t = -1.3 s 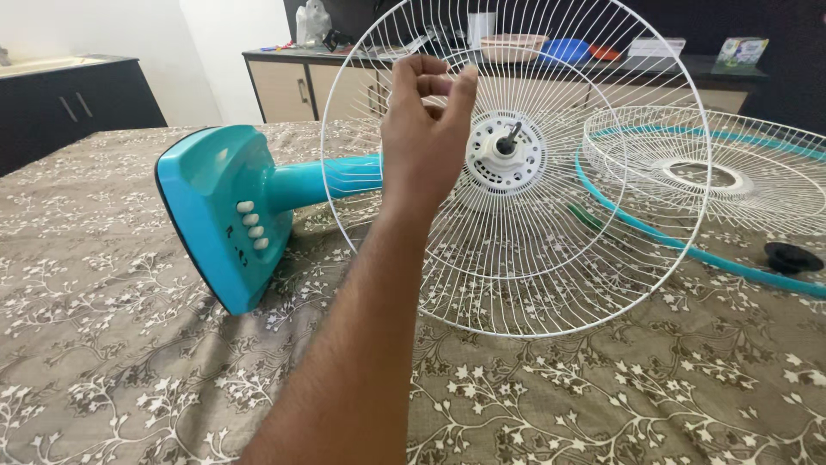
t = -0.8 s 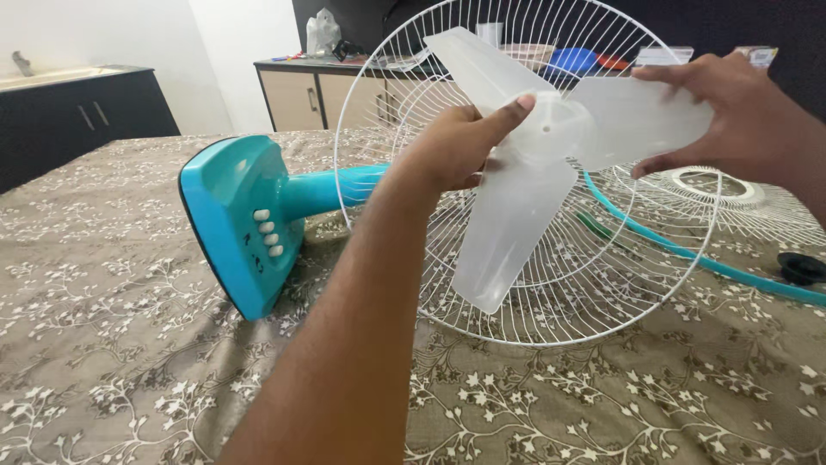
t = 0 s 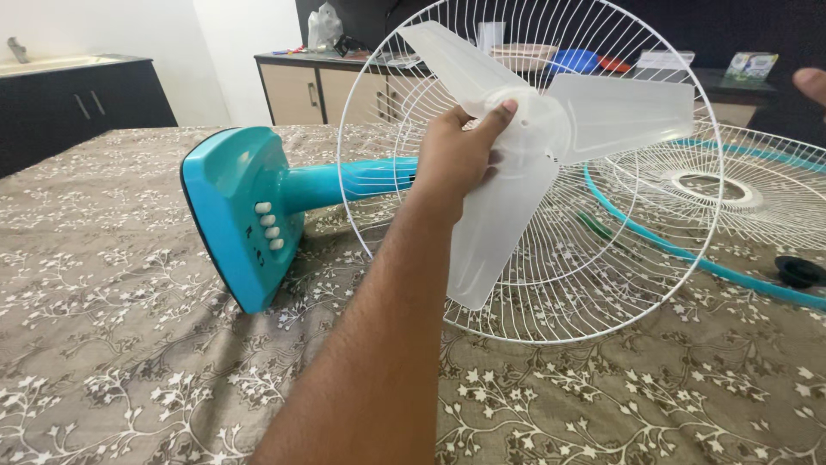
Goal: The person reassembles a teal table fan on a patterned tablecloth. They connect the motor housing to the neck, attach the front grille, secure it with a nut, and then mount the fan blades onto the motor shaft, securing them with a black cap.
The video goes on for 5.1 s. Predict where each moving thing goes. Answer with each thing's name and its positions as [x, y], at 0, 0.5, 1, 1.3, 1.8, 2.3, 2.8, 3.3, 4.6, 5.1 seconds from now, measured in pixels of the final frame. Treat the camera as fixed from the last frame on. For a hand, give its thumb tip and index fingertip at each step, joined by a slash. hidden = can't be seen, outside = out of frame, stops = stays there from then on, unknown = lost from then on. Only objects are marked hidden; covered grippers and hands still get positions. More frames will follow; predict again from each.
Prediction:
translucent white three-blade fan rotor: [529, 127] [549, 114] [541, 120] [541, 121] [541, 121] [536, 120] [538, 124] [531, 138] [536, 143] [526, 146]
black round blade cap: [799, 271] [793, 271] [796, 273] [797, 268] outside [627, 52] [587, 81] [558, 111] [543, 137] [540, 136]
left hand: [512, 104]/[495, 118] [531, 93]/[514, 108] [526, 103]/[508, 115] [527, 103]/[508, 118] [524, 100]/[501, 114] [514, 100]/[500, 112] [520, 107]/[483, 119] [498, 124]/[441, 117] [545, 147]/[556, 111] [568, 115]/[534, 71]
right hand: [754, 135]/[788, 113] [750, 234]/[766, 232] [747, 269]/[756, 276] [756, 270]/[762, 273] [789, 129]/[786, 122] [622, 56]/[610, 30] [590, 95]/[576, 67] [561, 136]/[559, 114] [581, 141]/[605, 129] [570, 134]/[584, 144]

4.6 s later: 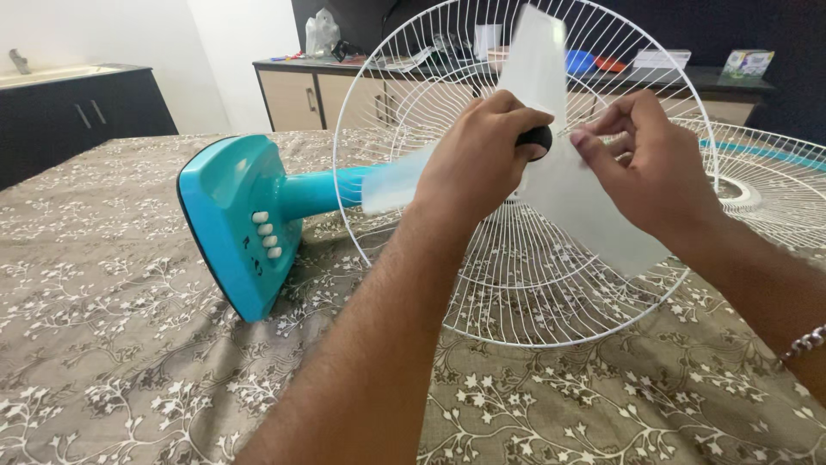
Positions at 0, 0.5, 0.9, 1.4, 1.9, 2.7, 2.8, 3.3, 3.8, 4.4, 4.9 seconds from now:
left hand: [539, 149]/[549, 113] [560, 117]/[527, 74] [573, 124]/[546, 113] [525, 159]/[496, 132] [564, 113]/[537, 71] [537, 156]/[495, 117] [542, 153]/[494, 106] [570, 140]/[542, 86] [523, 161]/[513, 132] [524, 160]/[529, 115] [532, 156]/[541, 106]
right hand: [574, 142]/[597, 130] [562, 135]/[577, 145] [577, 100]/[593, 118] [578, 101]/[591, 95] [577, 112]/[600, 73] [562, 106]/[568, 67] [590, 85]/[590, 75] [609, 69]/[623, 78] [576, 95]/[591, 66] [555, 150]/[576, 184] [581, 147]/[577, 162]

